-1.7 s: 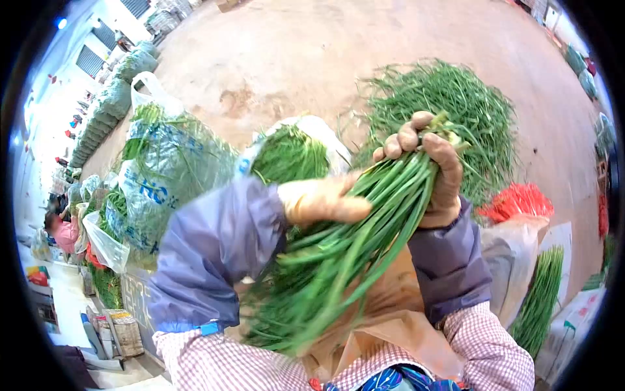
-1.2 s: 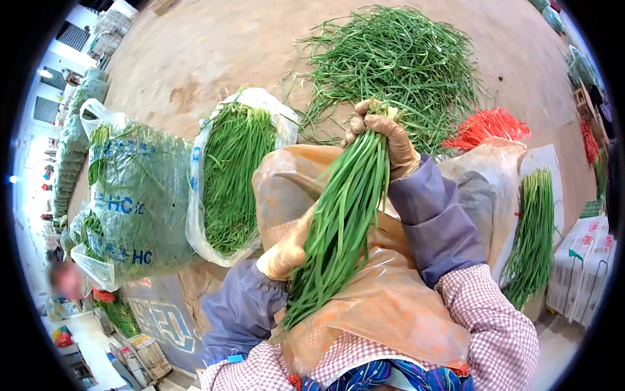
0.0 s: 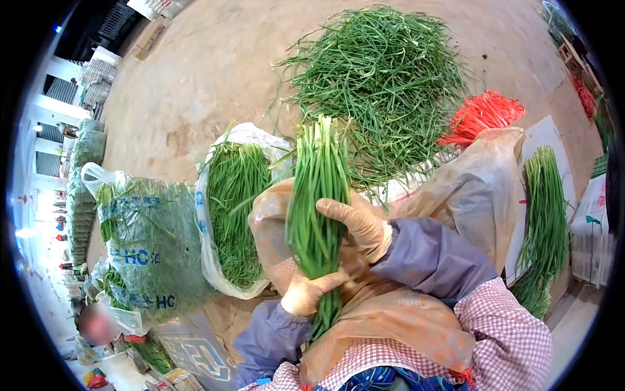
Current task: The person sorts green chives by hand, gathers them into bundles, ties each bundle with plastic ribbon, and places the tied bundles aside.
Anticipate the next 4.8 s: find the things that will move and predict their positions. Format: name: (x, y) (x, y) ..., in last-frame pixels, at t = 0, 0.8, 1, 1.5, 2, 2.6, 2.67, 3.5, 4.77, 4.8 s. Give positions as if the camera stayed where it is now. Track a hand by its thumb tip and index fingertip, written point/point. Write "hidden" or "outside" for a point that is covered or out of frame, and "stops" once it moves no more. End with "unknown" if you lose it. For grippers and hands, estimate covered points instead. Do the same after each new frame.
bunch of green chives: (318, 215) (279, 252) (280, 250) (285, 243) (303, 249) (309, 251) (303, 248) (303, 251) (318, 248) (318, 247)
left hand: (344, 277)/(341, 260) (289, 306)/(290, 304) (283, 308)/(293, 295) (283, 306)/(298, 278) (298, 304)/(298, 278) (297, 307)/(299, 271) (294, 308)/(298, 276) (296, 312)/(304, 280) (303, 309)/(303, 278) (303, 308)/(303, 279)
right hand: (323, 204)/(310, 186) (327, 191)/(329, 159) (312, 204)/(302, 198) (311, 198)/(299, 185) (325, 163)/(328, 119) (317, 125)/(313, 131) (343, 109)/(338, 113) (325, 118)/(318, 117) (335, 180)/(340, 151) (328, 195)/(332, 170)

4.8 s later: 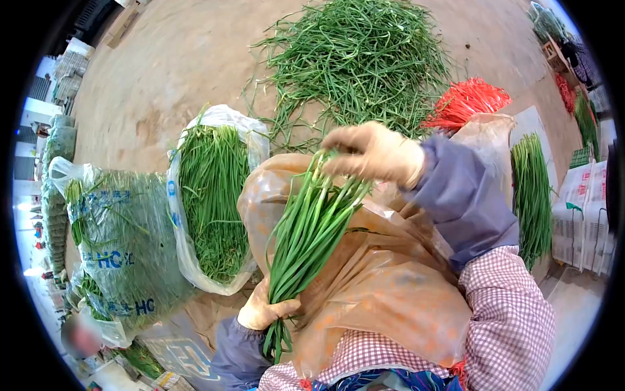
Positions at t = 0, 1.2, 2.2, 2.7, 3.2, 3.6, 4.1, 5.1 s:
bunch of green chives: (311, 235) (316, 238) (323, 248) (325, 242) (328, 246) (325, 245) (294, 240) (283, 241)
left hand: (301, 305)/(296, 272) (302, 303)/(291, 268) (303, 301)/(292, 266) (302, 301)/(291, 265) (309, 303)/(290, 267) (304, 304)/(289, 271) (295, 311)/(300, 291) (281, 312)/(300, 286)
right hand: (327, 174)/(327, 148) (357, 139)/(349, 133) (331, 203)/(313, 194) (367, 195)/(371, 173) (393, 135)/(392, 118) (362, 149)/(366, 144) (379, 186)/(371, 181) (361, 173)/(360, 149)

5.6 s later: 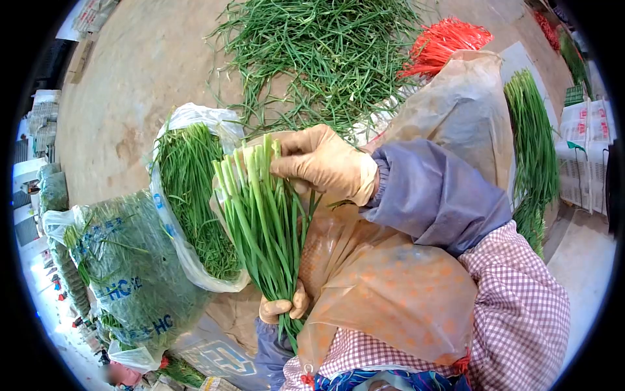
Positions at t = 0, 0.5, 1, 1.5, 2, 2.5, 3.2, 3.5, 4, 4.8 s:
bunch of green chives: (268, 230) (275, 228) (330, 172) (436, 105) (383, 137) (374, 150) (379, 154) (377, 145) (380, 148) (388, 133)
left hand: (283, 306)/(296, 284) (306, 298)/(303, 282) (313, 264)/(285, 209) (427, 213)/(422, 149) (360, 63)/(387, 68) (340, 80)/(381, 73) (356, 86)/(379, 79) (385, 95)/(379, 66) (394, 104)/(388, 96) (377, 70)/(366, 61)
right hand: (272, 167)/(267, 170) (335, 181)/(325, 158) (362, 185)/(301, 174) (430, 130)/(405, 113) (379, 160)/(348, 158) (426, 94)/(423, 70) (402, 94)/(396, 101) (449, 24)/(417, 36) (335, 52)/(327, 36) (451, 1)/outside

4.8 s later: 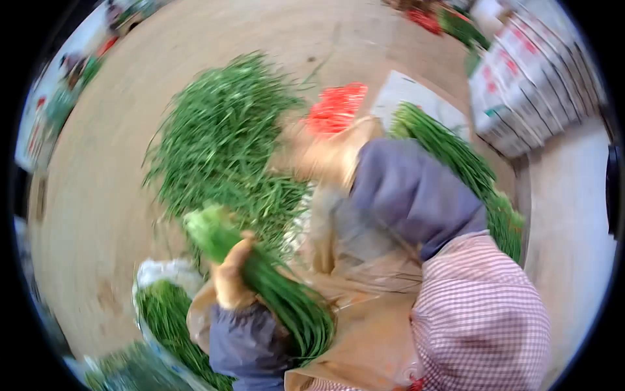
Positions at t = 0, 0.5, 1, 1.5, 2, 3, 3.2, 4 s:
bunch of green chives: (271, 279) (413, 165) (435, 169) (439, 166) (445, 170) hidden hidden hidden
left hand: (244, 239)/(240, 225) (400, 121)/(382, 108) (419, 154)/(406, 160) (424, 147)/(409, 151) (413, 158)/(399, 154) (175, 297)/(153, 298) (179, 297)/(158, 298) (202, 303)/(179, 295)
right hand: (274, 138)/(284, 111) (408, 201)/(395, 136) (435, 177)/(435, 146) (438, 183)/(435, 174) (415, 183)/(410, 179) (161, 294)/(167, 283) (162, 292)/(166, 280) (177, 293)/(175, 282)

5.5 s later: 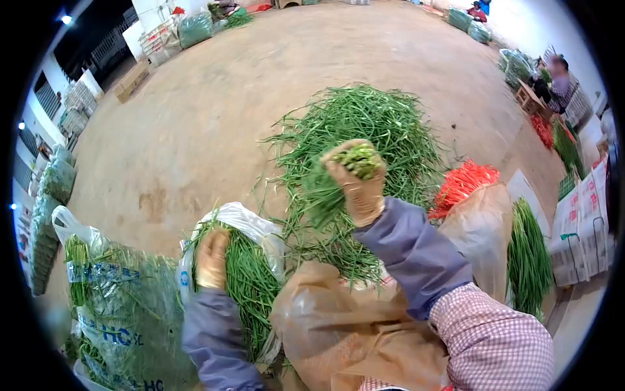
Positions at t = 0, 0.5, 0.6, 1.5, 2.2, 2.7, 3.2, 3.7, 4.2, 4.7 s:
bunch of green chives: (334, 184) (390, 315) (386, 321) (351, 276) (303, 344) (297, 342) (309, 342) (305, 339) (318, 335) (333, 332)
left hand: (224, 237)/(225, 230) (384, 341)/(385, 311) (383, 343)/(391, 317) (371, 248)/(364, 249) outside/(315, 377) (325, 390)/(313, 373) (334, 389)/(316, 368) (334, 388)/(316, 368) stops
right hand: (329, 160)/(339, 150) (398, 240)/(376, 231) (384, 240)/(371, 252) (340, 232)/(337, 228) (334, 230)/(331, 228) (352, 230)/(350, 228) (366, 262)/(364, 261) (354, 296)/(346, 286) (345, 293)/(335, 286) (356, 261)/(344, 248)

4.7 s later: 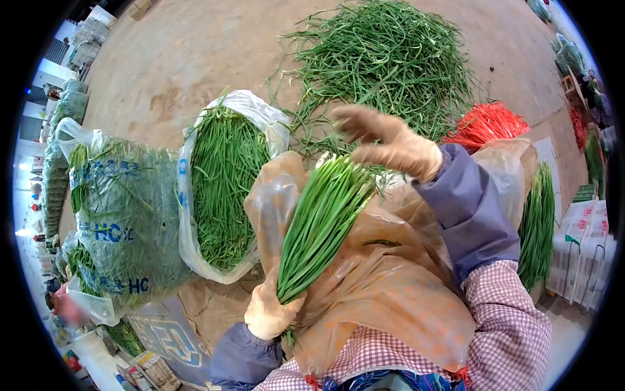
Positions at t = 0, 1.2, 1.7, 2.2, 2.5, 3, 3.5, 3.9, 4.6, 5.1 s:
bunch of green chives: (318, 233) (335, 244) (336, 247) (340, 246) (338, 245) (293, 236) (337, 234) (356, 250) (368, 243) (368, 245)
left hand: (303, 293)/(289, 264) (300, 296)/(293, 263) (300, 293)/(293, 264) (305, 291)/(297, 262) (307, 291)/(298, 261) (302, 298)/(295, 273) (301, 298)/(291, 254) (326, 318)/(319, 269) (373, 248)/(361, 209) (354, 241)/(362, 218)
right hand: (352, 141)/(342, 125) (364, 103)/(360, 99) (356, 170)/(357, 172) (363, 163)/(355, 174) (366, 176)/(361, 175) (438, 100)/(435, 100) (391, 182)/(343, 178) (387, 188)/(354, 168) (395, 190)/(380, 161) (407, 200)/(412, 158)

